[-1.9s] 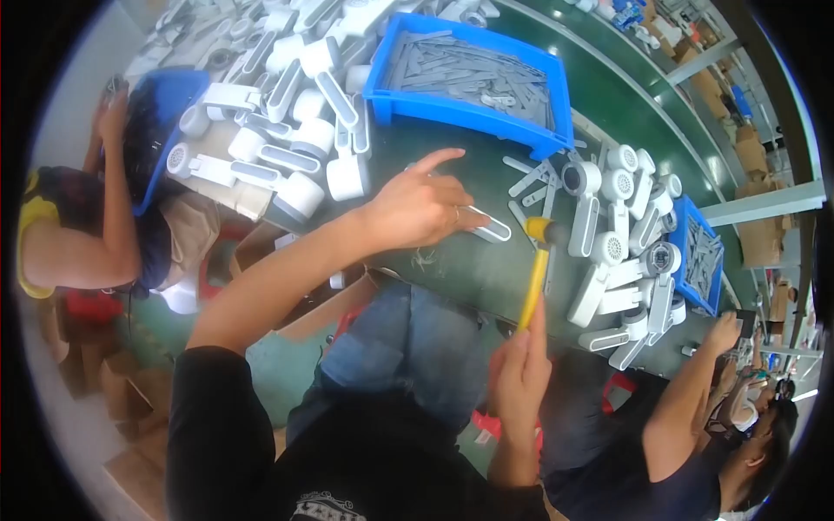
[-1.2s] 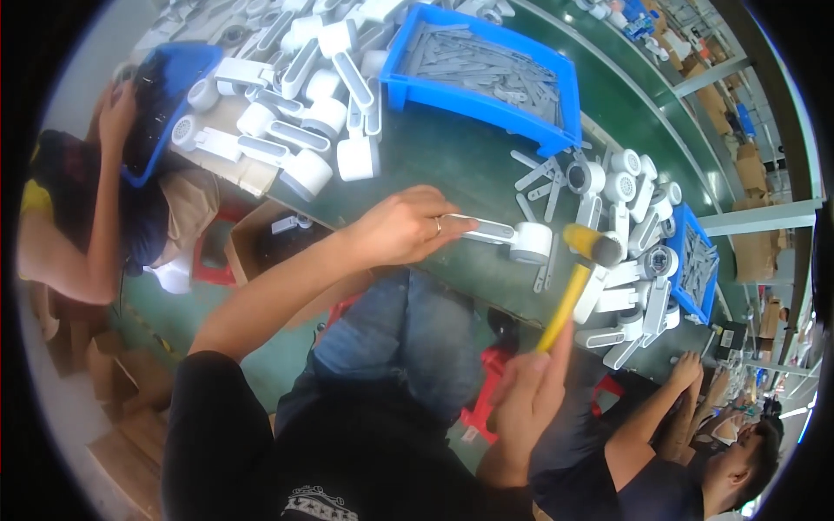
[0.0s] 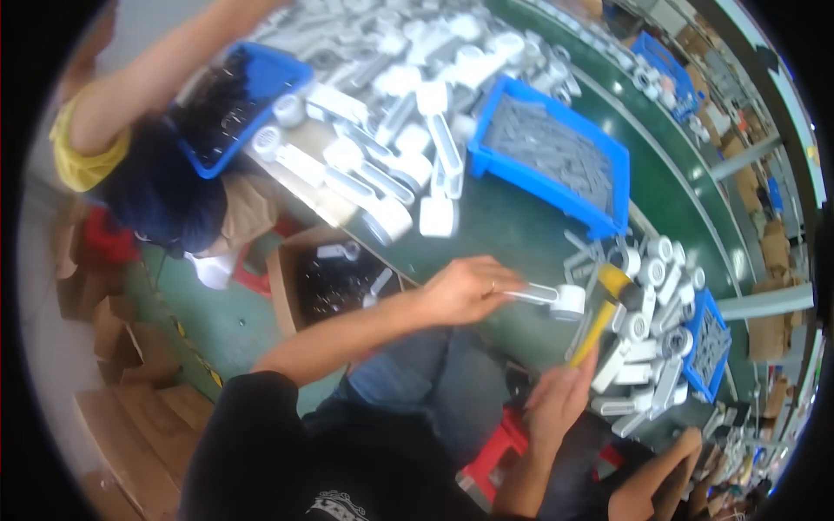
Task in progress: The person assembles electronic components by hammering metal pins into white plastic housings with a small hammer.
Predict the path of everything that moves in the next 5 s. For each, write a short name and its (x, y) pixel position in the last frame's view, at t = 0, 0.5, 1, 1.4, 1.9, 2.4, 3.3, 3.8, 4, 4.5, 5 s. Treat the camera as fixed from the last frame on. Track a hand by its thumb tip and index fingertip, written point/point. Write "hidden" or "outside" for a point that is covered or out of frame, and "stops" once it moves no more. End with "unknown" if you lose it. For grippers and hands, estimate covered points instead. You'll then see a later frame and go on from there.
small yellow-handled hammer: (599, 322) (585, 299) (579, 304) (576, 300) (606, 414) (604, 461) (617, 307) (584, 292) (596, 299) (585, 295) (586, 291)
white plastic fan housing: (545, 297) (365, 53) hidden hidden hidden hidden hidden hidden hidden hidden hidden
white plastic fan housing: (671, 366) (671, 366) (671, 366) (671, 366) (671, 366) (671, 339) (516, 287) (523, 290) stops
flat gray cover strip: hidden hidden hidden (518, 74) (573, 380) (573, 430) (563, 298) (545, 286) (556, 286) (552, 286) (542, 285)
left hand: (502, 298)/(514, 281) (363, 72)/(356, 62) (508, 102)/(501, 96) (521, 86)/(518, 87) (616, 348)/(633, 334) (670, 326)/(688, 295) (504, 299)/(524, 273) (519, 304)/(529, 293) stops
right hand: (564, 365)/(582, 335) (568, 334)/(579, 311) (561, 338)/(573, 312) (547, 334)/(561, 312) (571, 403)/(572, 396) (572, 451)/(572, 443) (577, 318)/(575, 312) (553, 309)/(552, 304) (560, 312)/(559, 306) (551, 313)/(559, 305) (549, 307)/(550, 302)

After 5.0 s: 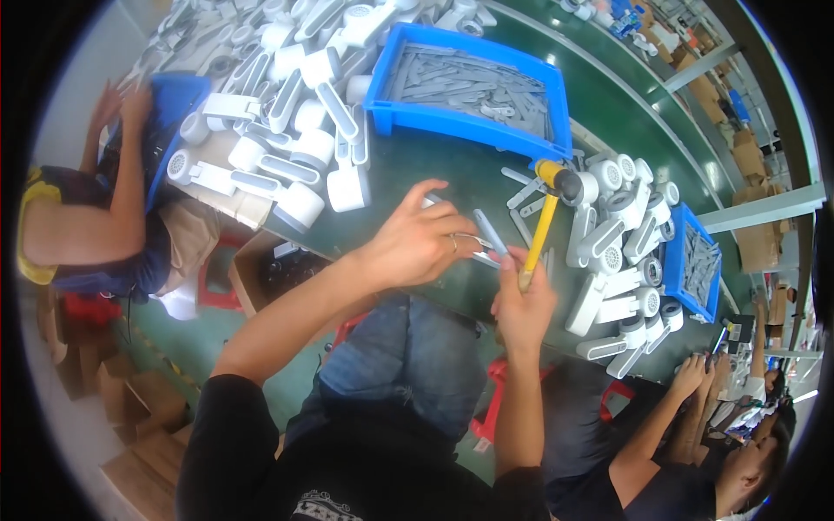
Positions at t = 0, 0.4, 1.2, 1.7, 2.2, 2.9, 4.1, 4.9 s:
small yellow-handled hammer: (542, 232) (566, 250) (539, 233) (522, 230) (551, 224) (524, 221) (504, 293) (522, 262)
white plastic fan housing: (473, 244) (479, 242) (476, 242) (475, 238) (462, 235) (470, 240) (461, 241) (481, 222)
flat gray cover strip: (491, 234) (520, 240) (495, 235) (505, 237) (485, 247) (486, 247) (477, 248) (462, 223)
left hand: (466, 254)/(474, 250) (467, 255)/(476, 249) (469, 255)/(472, 247) (465, 253)/(477, 246) (459, 249)/(473, 207) (460, 253)/(469, 243) (449, 247)/(470, 241) (433, 239)/(448, 225)
right hand: (503, 257)/(505, 251) (518, 268)/(524, 261) (507, 259)/(508, 254) (507, 268)/(518, 251) (515, 255)/(511, 253) (506, 248)/(505, 242) (502, 347)/(518, 308) (509, 319)/(529, 278)

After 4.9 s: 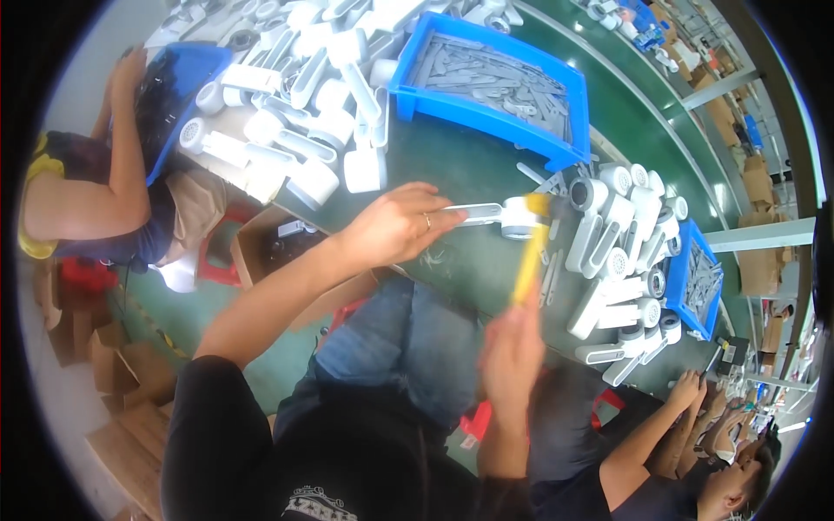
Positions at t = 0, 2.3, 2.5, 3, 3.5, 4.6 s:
small yellow-handled hammer: (532, 258) (532, 252) (541, 263) (587, 323) (594, 387) (522, 209)
white plastic fan housing: (585, 224) (585, 224) (585, 224) (585, 224) (583, 211) (461, 221)
flat gray cover strip: hidden hidden (543, 72) (535, 302) (559, 350) (482, 232)
left hand: (443, 228)/(461, 215) (530, 91)/(529, 87) (536, 70)/(532, 69) (526, 304)/(525, 301) (587, 200)/(594, 165) (458, 239)/(484, 184)
right hand: (514, 313)/(537, 274) (518, 288)/(529, 255) (508, 288)/(525, 260) (539, 318)/(541, 311) (560, 374)/(560, 358) (502, 245)/(501, 238)

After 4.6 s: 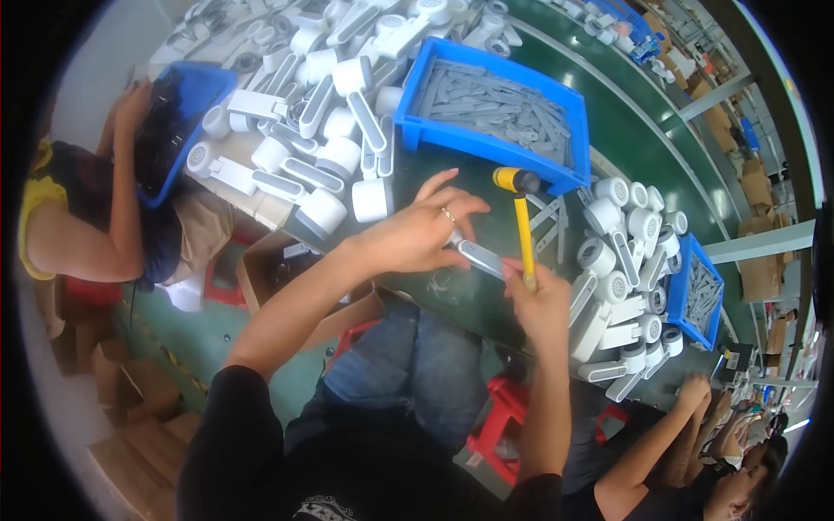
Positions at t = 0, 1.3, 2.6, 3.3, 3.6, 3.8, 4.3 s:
small yellow-handled hammer: (524, 234) (512, 236) (540, 316) (560, 318) (530, 305) (562, 299) (542, 286)
white plastic fan housing: (465, 249) (467, 252) (477, 254) (488, 250) (503, 244) (499, 244) (496, 246)
flat gray cover strip: (485, 258) (484, 261) (494, 265) (482, 274) (485, 247) (480, 240) (479, 241)
left hand: (462, 265)/(487, 212) (461, 267)/(474, 262) (465, 263)/(490, 269) (472, 253)/(496, 264) (459, 270)/(476, 249) (448, 255)/(468, 242) (449, 255)/(472, 236)
right hand: (505, 270)/(504, 262) (500, 271)/(495, 255) (510, 363)/(534, 326) (535, 365)/(552, 330) (520, 358)/(536, 321) (529, 359)/(554, 317) (518, 348)/(541, 307)

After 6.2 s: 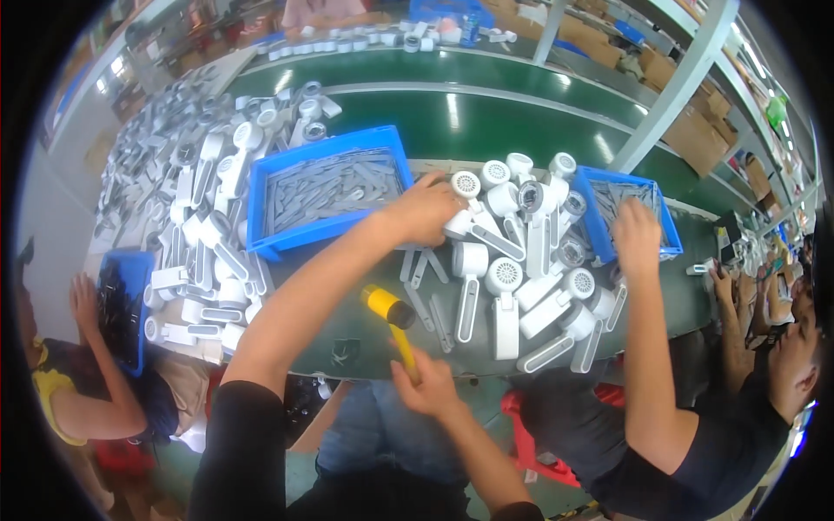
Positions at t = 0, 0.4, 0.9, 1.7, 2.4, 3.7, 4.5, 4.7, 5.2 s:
small yellow-handled hammer: (403, 345) (441, 342) (405, 285) (428, 297) (410, 302) (434, 295) (440, 280) (426, 279) (410, 274)
white plastic fan housing: (480, 233) (373, 278) (362, 322) (367, 318) (370, 316) (358, 316) (365, 314) (363, 314) (370, 315)
left hand: (437, 234)/(469, 208) (340, 271)/(349, 266) (331, 282)/(325, 309) (386, 329)/(384, 313) (382, 327)/(384, 318) (301, 202)/(302, 196) (364, 331)/(351, 286) (366, 328)/(352, 289) (363, 329)/(372, 316)
right hand: (391, 365)/(396, 341) (412, 364)/(412, 342) (391, 329)/(405, 301) (414, 336)/(415, 312) (411, 342)/(414, 315) (412, 333)/(419, 307) (414, 314)/(414, 310) (406, 315)/(405, 309) (404, 316)/(404, 310)

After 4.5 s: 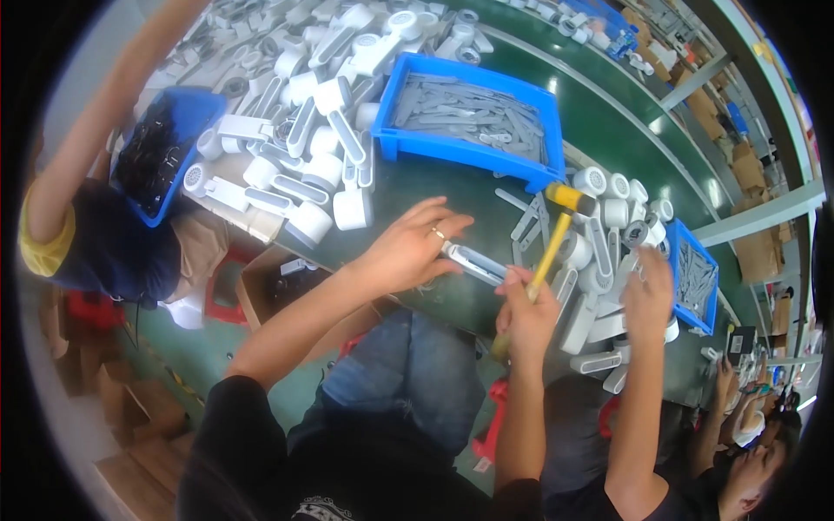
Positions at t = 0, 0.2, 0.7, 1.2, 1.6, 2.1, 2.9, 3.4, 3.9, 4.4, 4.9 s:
small yellow-handled hammer: (550, 254) (536, 247) (521, 235) (533, 252) (538, 323) (513, 312) (527, 310) (529, 291) (509, 288) (519, 274) (506, 285)
white plastic fan housing: (459, 253) (456, 251) (462, 255) (470, 261) (472, 262) (473, 260) (491, 249) (492, 249) (488, 250) (411, 189) hidden
flat gray cover strip: (483, 263) (476, 262) (479, 264) (484, 269) (490, 270) (488, 268) (471, 248) (472, 246) (465, 250) (380, 203) hidden
left hand: (455, 269)/(470, 220) (457, 268)/(469, 224) (457, 267)/(473, 258) (458, 270)/(481, 268) (457, 263)/(483, 264) (458, 263)/(481, 265) (446, 264)/(471, 244) (441, 259)/(457, 245) (442, 264)/(442, 210) (361, 220)/(360, 197) (325, 47)/(314, 35)
right hand: (513, 274)/(509, 269) (502, 271)/(499, 265) (500, 271)/(497, 265) (507, 270)/(501, 268) (520, 363)/(538, 328) (506, 361)/(523, 327) (518, 355)/(532, 320) (507, 342)/(532, 304) (493, 346)/(511, 304) (513, 314)/(526, 280) (490, 321)/(504, 287)

